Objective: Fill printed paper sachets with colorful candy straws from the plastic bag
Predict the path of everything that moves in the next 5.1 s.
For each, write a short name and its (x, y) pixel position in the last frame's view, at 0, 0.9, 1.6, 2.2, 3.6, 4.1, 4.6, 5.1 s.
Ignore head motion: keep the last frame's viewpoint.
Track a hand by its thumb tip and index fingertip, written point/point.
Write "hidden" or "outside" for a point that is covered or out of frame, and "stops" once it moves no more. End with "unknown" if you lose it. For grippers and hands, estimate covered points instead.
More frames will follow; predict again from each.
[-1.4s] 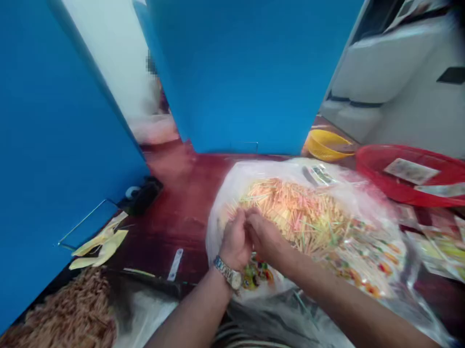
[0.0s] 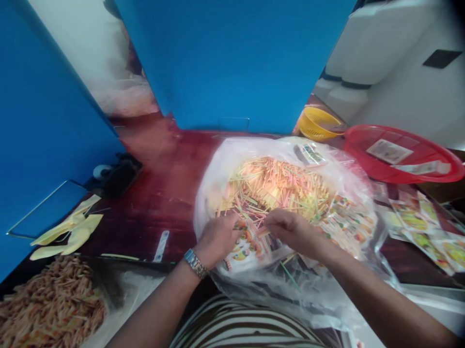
printed paper sachet: (246, 246) (246, 234) (246, 232) (297, 247) (299, 254) (299, 254) (299, 254) hidden
bunch of candy straws: (260, 226) (258, 216) hidden hidden hidden hidden hidden hidden
bunch of candy straws: hidden hidden hidden hidden (217, 201) (221, 205) (236, 216) (245, 216)
left hand: (239, 232)/(239, 229) (241, 225)/(242, 236) (241, 230)/(253, 222) (249, 263)/(249, 259) (222, 191)/(233, 194) (232, 197)/(233, 202) (245, 208)/(250, 215) (265, 243)/(263, 231)
right hand: (269, 224)/(269, 232) (280, 220)/(264, 213) (288, 230)/(277, 202) (302, 228)/(297, 223) (246, 211)/(247, 213) (245, 188)/(234, 185) (236, 227)/(232, 188) (252, 228)/(247, 239)

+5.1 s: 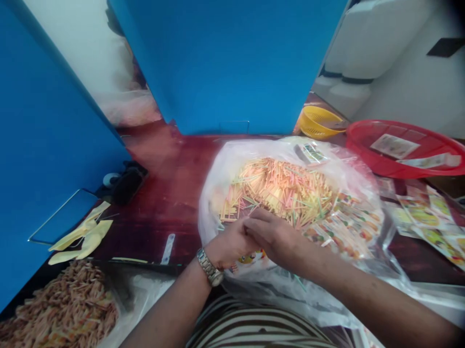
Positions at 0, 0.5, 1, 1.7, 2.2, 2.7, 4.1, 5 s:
printed paper sachet: (251, 258) (251, 244) (254, 234) (265, 236) (275, 238) (305, 249) hidden (305, 249)
bunch of candy straws: (247, 216) (255, 215) (265, 214) hidden hidden hidden hidden hidden
left hand: (268, 242)/(266, 230) (251, 228)/(248, 235) (256, 228)/(254, 238) (254, 235)/(267, 224) (267, 241)/(263, 211) (272, 221)/(264, 223) (225, 205)/(218, 215) (234, 238)/(236, 239)
right hand: (254, 227)/(250, 238) (265, 230)/(260, 239) (283, 217)/(273, 214) (287, 246)/(274, 214) (292, 230)/(278, 218) (293, 214)/(291, 221) (300, 249)/(299, 252) (232, 193)/(233, 194)

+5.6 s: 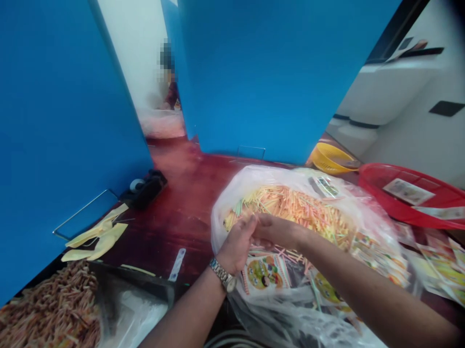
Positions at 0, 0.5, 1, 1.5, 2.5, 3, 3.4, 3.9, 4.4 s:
printed paper sachet: (264, 273) (264, 273) (264, 273) (264, 273) (271, 275) (277, 266) (271, 263) (267, 259) (273, 259)
bunch of candy straws: (246, 218) (242, 217) (244, 215) hidden hidden (286, 254) (284, 248) hidden hidden
right hand: (248, 231)/(255, 234) (250, 218)/(244, 216) (251, 230)/(245, 233) (269, 246)/(267, 257) (282, 270)/(273, 275) (305, 271)/(285, 264) (294, 244)/(293, 252) (299, 228)/(300, 234) (280, 251)/(276, 229)

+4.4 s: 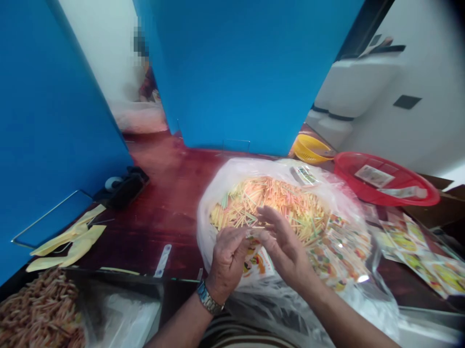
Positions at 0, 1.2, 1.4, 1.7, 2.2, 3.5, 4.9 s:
printed paper sachet: hidden (247, 262) (247, 262) (247, 262) (247, 262) (254, 256) (256, 249)
bunch of candy straws: hidden hidden (220, 216) (220, 217) (226, 209) (268, 235) (263, 232)
left hand: (248, 241)/(257, 231) (258, 275)/(253, 273) (257, 275)/(252, 275) (258, 276)/(256, 274) (238, 210)/(244, 213) (250, 249)/(244, 247) (249, 239)/(250, 245)
right hand: (260, 237)/(256, 217) (246, 231)/(244, 231) (227, 221)/(224, 221) (224, 220)/(222, 220) (236, 221)/(230, 219) (275, 242)/(269, 251) (278, 238)/(266, 233)

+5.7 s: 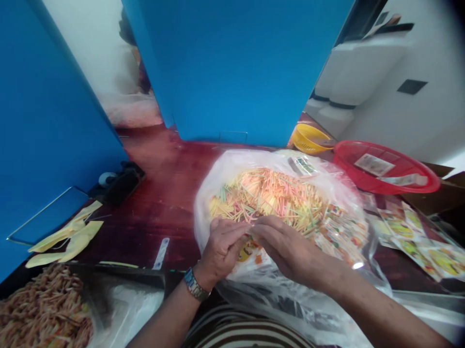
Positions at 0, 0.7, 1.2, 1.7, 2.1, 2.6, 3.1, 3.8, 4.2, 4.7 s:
printed paper sachet: (251, 245) (243, 239) (248, 242) (265, 246) (277, 249) (289, 252) (289, 252) hidden hidden hidden
printed paper sachet: hidden hidden hidden (237, 253) (237, 253) (237, 253) (237, 253) (247, 252) (247, 249) (247, 240)
bunch of candy straws: hidden hidden hidden hidden (220, 210) (225, 199) (220, 197) (255, 221) (250, 225) (258, 221)
left hand: (246, 238)/(255, 230) (233, 237)/(244, 227) (244, 240)/(254, 230) (251, 257)/(254, 251) (250, 262)/(248, 262) (233, 206)/(237, 202) (229, 197)/(231, 209) (246, 238)/(238, 230) (243, 231)/(239, 237) (241, 227)/(238, 239)
right hand: (265, 240)/(249, 234) (266, 216)/(265, 218) (262, 239)/(250, 224) unknown

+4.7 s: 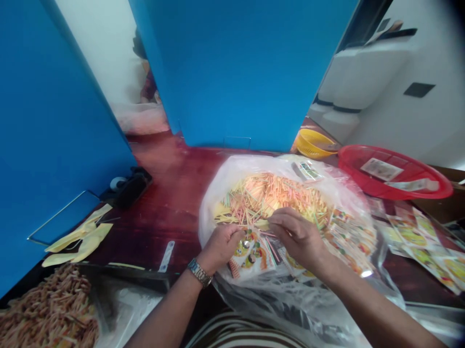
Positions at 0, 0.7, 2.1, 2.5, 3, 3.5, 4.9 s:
printed paper sachet: (251, 244) (254, 244) (307, 260) hidden hidden hidden hidden
bunch of candy straws: hidden hidden hidden (230, 210) (225, 213) (236, 208) (262, 230)
left hand: (245, 231)/(242, 243) (251, 240)/(260, 233) (261, 251)/(262, 247) (261, 265)/(260, 259) (254, 262)/(257, 255) (244, 202)/(249, 205) (250, 233)/(249, 237)
right hand: (275, 225)/(267, 225) (269, 234)/(264, 240) (324, 249)/(317, 238) (236, 218)/(238, 219) (228, 218)/(229, 217) (239, 222)/(238, 223) (268, 228)/(267, 239)

